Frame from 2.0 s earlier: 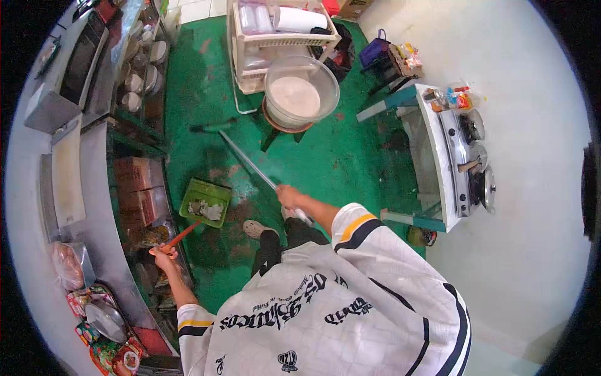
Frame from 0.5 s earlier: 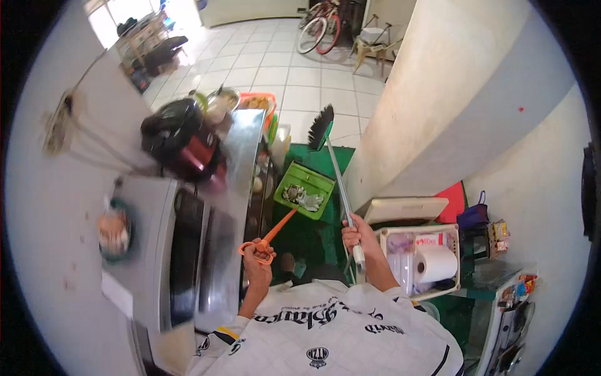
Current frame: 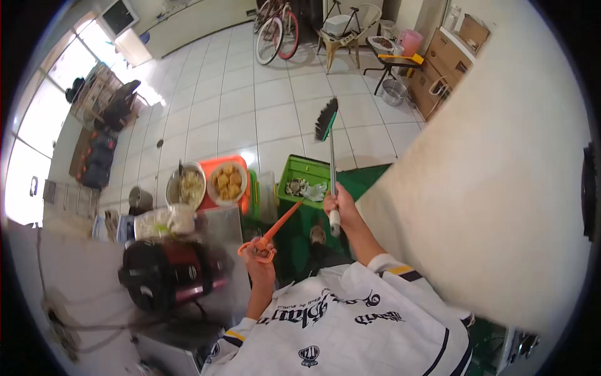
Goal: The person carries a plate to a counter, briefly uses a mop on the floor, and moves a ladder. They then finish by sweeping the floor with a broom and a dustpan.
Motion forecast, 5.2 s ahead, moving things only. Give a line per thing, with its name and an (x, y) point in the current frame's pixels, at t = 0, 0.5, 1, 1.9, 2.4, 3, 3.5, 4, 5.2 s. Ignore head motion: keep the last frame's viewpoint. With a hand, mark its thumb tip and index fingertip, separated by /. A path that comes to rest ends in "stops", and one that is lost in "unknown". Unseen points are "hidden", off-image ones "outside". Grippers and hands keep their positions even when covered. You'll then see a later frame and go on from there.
green broom with metal handle: (332, 158) (347, 91) (406, 107) (346, 46) (388, 63) (311, 47) (256, 37) (283, 51) (226, 61)
green dustpan with orange handle: (303, 188) (293, 93) (289, 60) (296, 54) (284, 53) (267, 56) (263, 49) (312, 50) (247, 60)
left hand: (249, 246)/(256, 241) (233, 132)/(240, 131) (239, 66)/(242, 71) (247, 47)/(251, 51) (244, 58)/(247, 62) (265, 62)/(267, 64) (294, 43)/(293, 45) (347, 38)/(346, 40) (281, 34)/(281, 38)
right hand: (337, 181)/(332, 193) (359, 119)/(359, 124) (423, 125)/(426, 130) (363, 53)/(364, 57) (410, 62)/(413, 66) (337, 40)/(337, 41) (276, 27)/(278, 27) (276, 38)/(275, 39) (235, 49)/(235, 50)

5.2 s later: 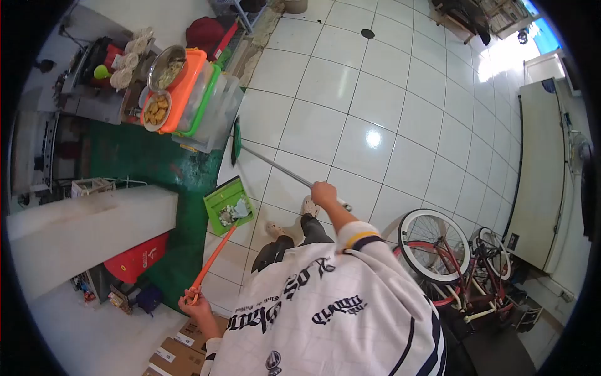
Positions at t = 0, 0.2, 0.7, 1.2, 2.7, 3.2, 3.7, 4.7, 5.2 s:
green broom with metal handle: (272, 164) (316, 153) (311, 99) (362, 57) outside outside outside (468, 13) (440, 17)
green dustpan with orange handle: (230, 211) (235, 186) (247, 148) (257, 85) outside outside outside outside (464, 1)
left hand: (182, 296)/(187, 291) (175, 275)/(181, 269) (180, 216)/(187, 214) (187, 123)/(192, 126) outside outside outside outside outside
right hand: (320, 190)/(323, 190) (363, 175)/(367, 176) (368, 133)/(364, 127) (386, 72)/(388, 76) (411, 11)/(413, 15) outside outside (461, 14)/(460, 15) outside

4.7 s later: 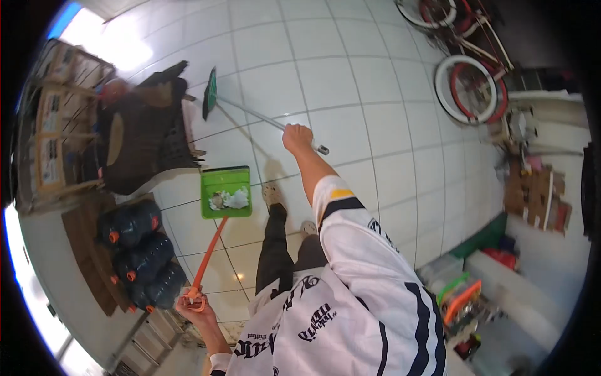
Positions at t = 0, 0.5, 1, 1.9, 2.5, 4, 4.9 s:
green broom with metal handle: (252, 113) (396, 184) (374, 109) (425, 177) (453, 245) (419, 172) (382, 138)
green dustpan with orange handle: (226, 197) (269, 142) (346, 96) (381, 117) (380, 128) (367, 107) (309, 29)
left hand: (180, 298)/(187, 293) (172, 203)/(181, 204) (256, 104)/(263, 110) (328, 78)/(328, 86) (344, 84)/(342, 93) (336, 70)/(333, 84) (199, 25)/(205, 31)
right hand: (294, 134)/(295, 135) (418, 235)/(419, 238) (408, 162)/(404, 157) (406, 216)/(405, 218) (448, 313)/(444, 317) (441, 206)/(440, 211) (415, 176)/(416, 184)

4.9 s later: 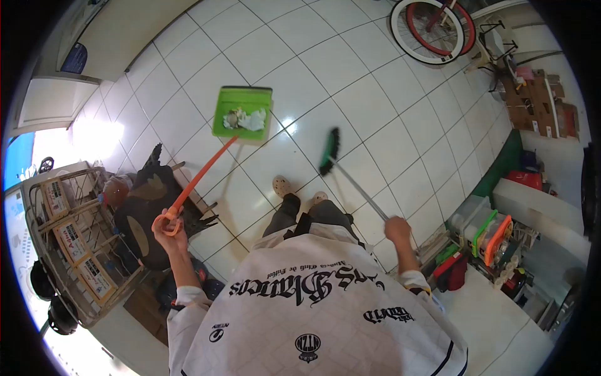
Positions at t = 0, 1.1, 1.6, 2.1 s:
green broom with metal handle: (355, 185) (444, 119) (289, 26) outside
green dustpan with orange handle: (241, 120) (236, 83) (221, 83) (211, 44)
left hand: (160, 217)/(166, 209) (152, 176)/(157, 168) (159, 155)/(163, 149) (159, 105)/(164, 99)
right hand: (387, 221)/(390, 224) (461, 129)/(461, 132) (322, 34)/(324, 37) (426, 1)/(428, 5)

